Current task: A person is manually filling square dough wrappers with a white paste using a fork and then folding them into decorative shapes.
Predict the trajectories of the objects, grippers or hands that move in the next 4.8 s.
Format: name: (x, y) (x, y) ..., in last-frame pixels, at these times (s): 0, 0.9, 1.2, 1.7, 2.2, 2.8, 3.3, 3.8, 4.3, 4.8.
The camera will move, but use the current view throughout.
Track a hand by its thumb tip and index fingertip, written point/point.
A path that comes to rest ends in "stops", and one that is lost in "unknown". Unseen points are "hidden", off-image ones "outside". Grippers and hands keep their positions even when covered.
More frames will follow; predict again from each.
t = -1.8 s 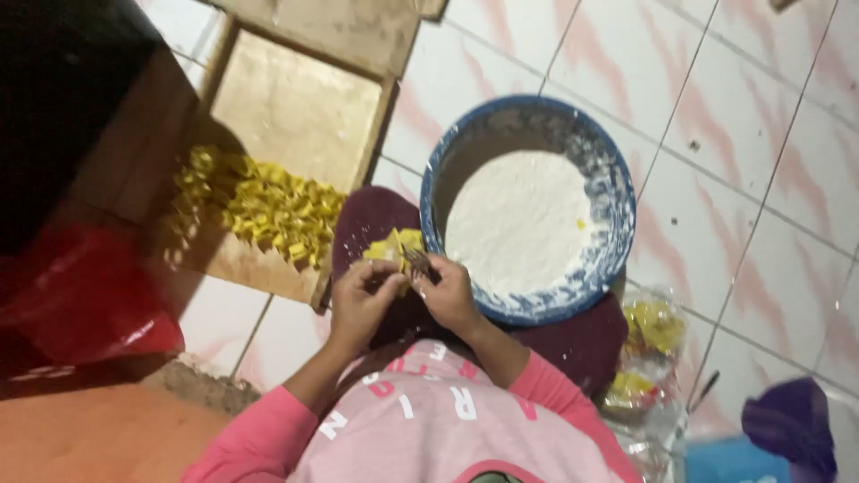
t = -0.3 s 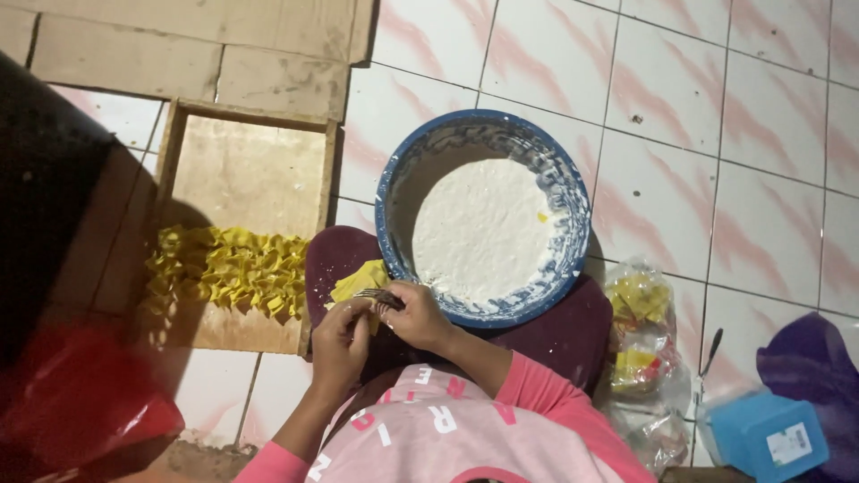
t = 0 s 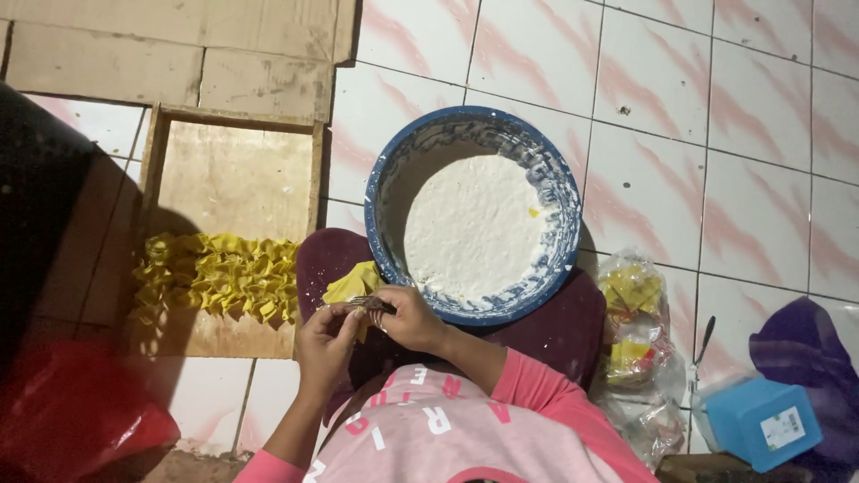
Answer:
metal fork: (373, 305) (385, 287) (381, 285) (467, 271) (479, 300) (504, 303) (451, 293) (414, 307) (413, 311) (472, 276)
yellow square dough wrapper: (360, 314) (331, 303) (287, 302) (332, 307) (336, 303) (339, 305) (371, 300) (375, 304) (383, 304) (372, 302)
left hand: (358, 314)/(358, 312) (294, 297)/(301, 303) (247, 300)/(260, 290) (303, 301)/(308, 278) (309, 301)/(321, 277) (320, 306)/(329, 288) (344, 296)/(352, 307) (346, 291)/(362, 286) (357, 295)/(373, 305) (347, 286)/(372, 275)
right hand: (362, 310)/(370, 315) (372, 298)/(374, 293) (373, 295)/(373, 291) (482, 281)/(469, 271) (492, 299)/(490, 303) (497, 309)/(495, 312) (464, 302)/(460, 293) (428, 314)/(426, 307) (413, 313)/(408, 301) (480, 291)/(473, 285)

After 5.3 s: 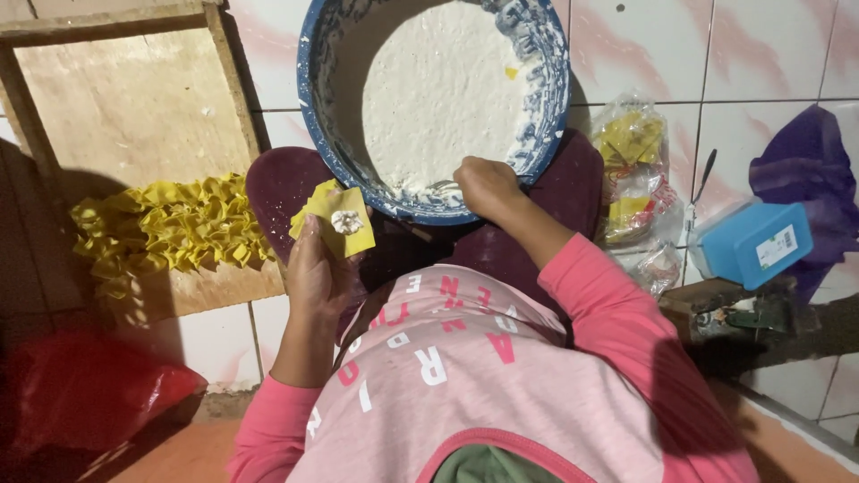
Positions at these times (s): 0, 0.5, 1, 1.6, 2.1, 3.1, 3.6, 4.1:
metal fork: (451, 182) (398, 207) (388, 218) (377, 222) (374, 235) (392, 208) (385, 220) (361, 220)
yellow square dough wrapper: (344, 223) (352, 214) (345, 214) (353, 244) (365, 247) (358, 231) stops
left hand: (315, 217)/(335, 198) (321, 219)/(333, 208) (317, 206)/(336, 201) (343, 217)/(369, 216) (359, 237)/(365, 214) (350, 232)/(355, 218) (356, 238)/(347, 224) (357, 243)/(356, 226)
right hand: (468, 183)/(467, 187) (413, 212)/(404, 202) (390, 233)/(385, 208) (357, 235)/(351, 210) (358, 233)/(354, 228) (376, 221)/(374, 212) (365, 245)/(371, 233) (365, 228)/(362, 220)

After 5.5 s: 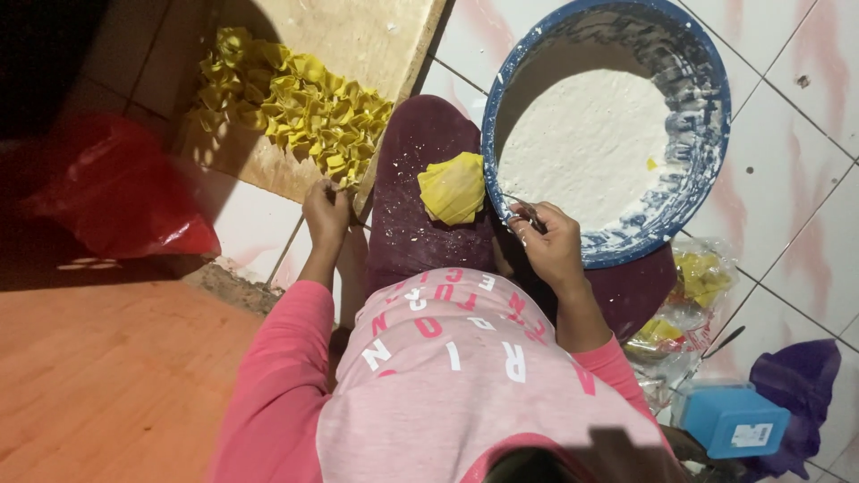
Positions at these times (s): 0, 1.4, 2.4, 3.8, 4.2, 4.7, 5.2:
metal fork: (525, 211) (548, 223) (550, 222) (508, 202) (519, 207) (511, 224) (540, 206)
yellow square dough wrapper: (336, 185) (353, 185) stops
yellow square dough wrapper: hidden (457, 188) (435, 170) (470, 189) (481, 190) (482, 230) (502, 201)
left hand: (340, 192)/(334, 190) (461, 220)/(462, 217) (409, 160)/(415, 151) (443, 172)/(462, 170) (452, 160)/(477, 166) (491, 184)/(500, 213) (493, 200)/(511, 194)
right hand: (511, 219)/(512, 209) (558, 234)/(553, 230) (553, 229)/(547, 225) (521, 218)/(519, 208) (512, 219)/(523, 199) (503, 215)/(503, 206) (524, 206)/(528, 205)

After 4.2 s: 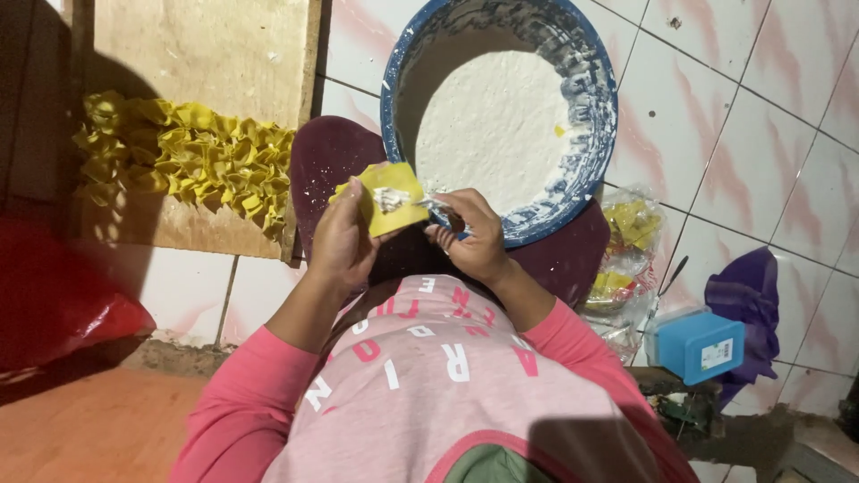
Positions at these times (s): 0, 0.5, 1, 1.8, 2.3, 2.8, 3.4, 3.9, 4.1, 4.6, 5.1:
metal fork: (432, 207) (422, 227) (450, 201) (434, 222) (454, 202) (463, 200) (445, 204) (426, 211) (453, 210) (452, 205) (458, 202)
yellow square dough wrapper: (393, 199) (400, 238) (414, 205) (416, 221) (418, 217) (425, 220) (432, 213) (404, 225) (321, 215) (235, 233) hidden
left hand: (354, 177)/(383, 176) (398, 191)/(416, 216) (406, 206)/(424, 194) (421, 223)/(421, 210) (412, 222)/(416, 206) (418, 225)/(415, 207) (420, 228)/(432, 205) (399, 230)/(402, 207) (328, 221)/(320, 208) (240, 239)/(231, 239) (252, 230)/(245, 227)
right hand: (429, 219)/(433, 197) (412, 220)/(410, 211) (434, 205)/(438, 202) (421, 224)/(423, 221) (449, 210)/(444, 201) (447, 207)/(445, 216) (442, 219)/(438, 203) (431, 223)/(425, 214) (444, 218)/(439, 212) (442, 216)/(440, 213) (447, 210)/(447, 204)

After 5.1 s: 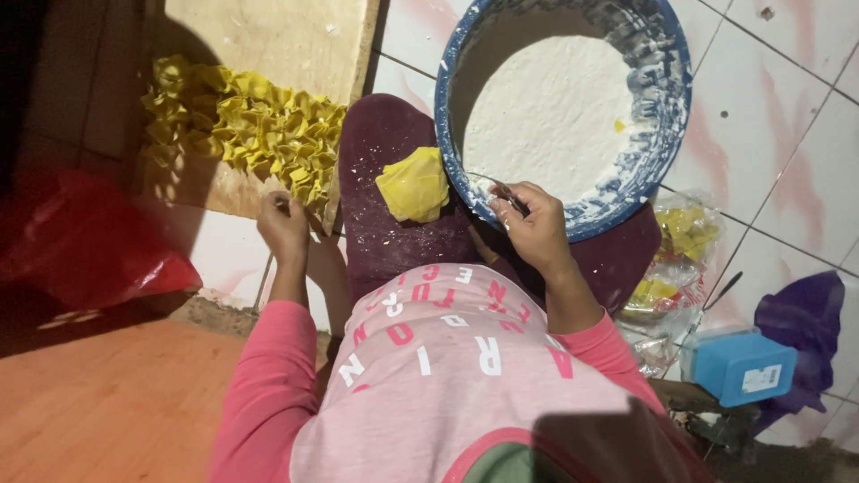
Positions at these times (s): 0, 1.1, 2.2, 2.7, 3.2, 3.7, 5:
metal fork: (503, 192) (515, 188) (453, 183) (443, 186) (476, 190) (489, 170) (515, 180)
yellow square dough wrapper: hidden (434, 178) (428, 177) (418, 185) (429, 182) (462, 171) (439, 153)
left hand: (295, 202)/(289, 198) (431, 185)/(432, 179) (427, 187)/(430, 186) (412, 209)/(396, 200) (412, 183)/(408, 168) (459, 166)/(467, 157) (424, 142)/(432, 137)
right hand: (491, 199)/(491, 194) (525, 203)/(523, 191) (446, 200)/(455, 189) (429, 201)/(438, 196) (456, 203)/(464, 203) (482, 169)/(481, 167) (526, 187)/(520, 192)

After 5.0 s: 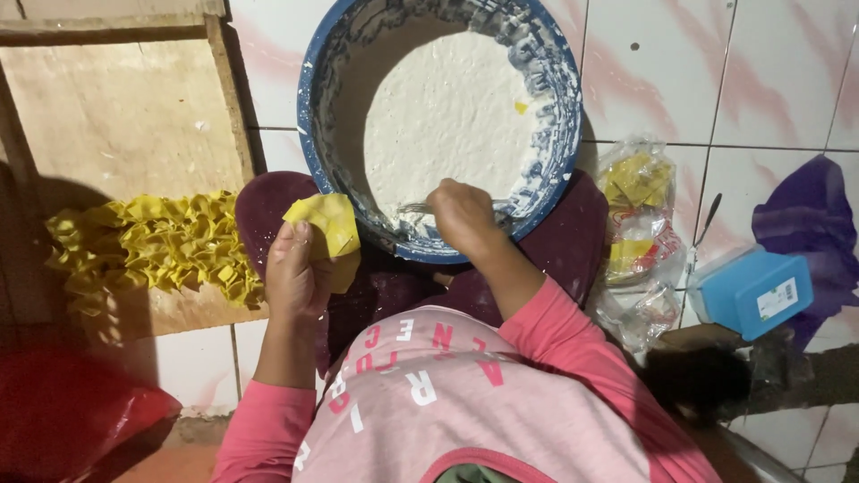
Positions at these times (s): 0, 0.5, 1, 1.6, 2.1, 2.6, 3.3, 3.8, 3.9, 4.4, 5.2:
right hand: (442, 212)/(440, 217) (433, 213)/(431, 212) (432, 215)/(435, 222) (416, 214)/(421, 221) (421, 213)/(427, 221) (417, 211)/(421, 219) (410, 204)/(414, 210) (410, 210)/(411, 212) (418, 205)/(415, 209) (421, 207)/(416, 210) (444, 214)/(440, 223)

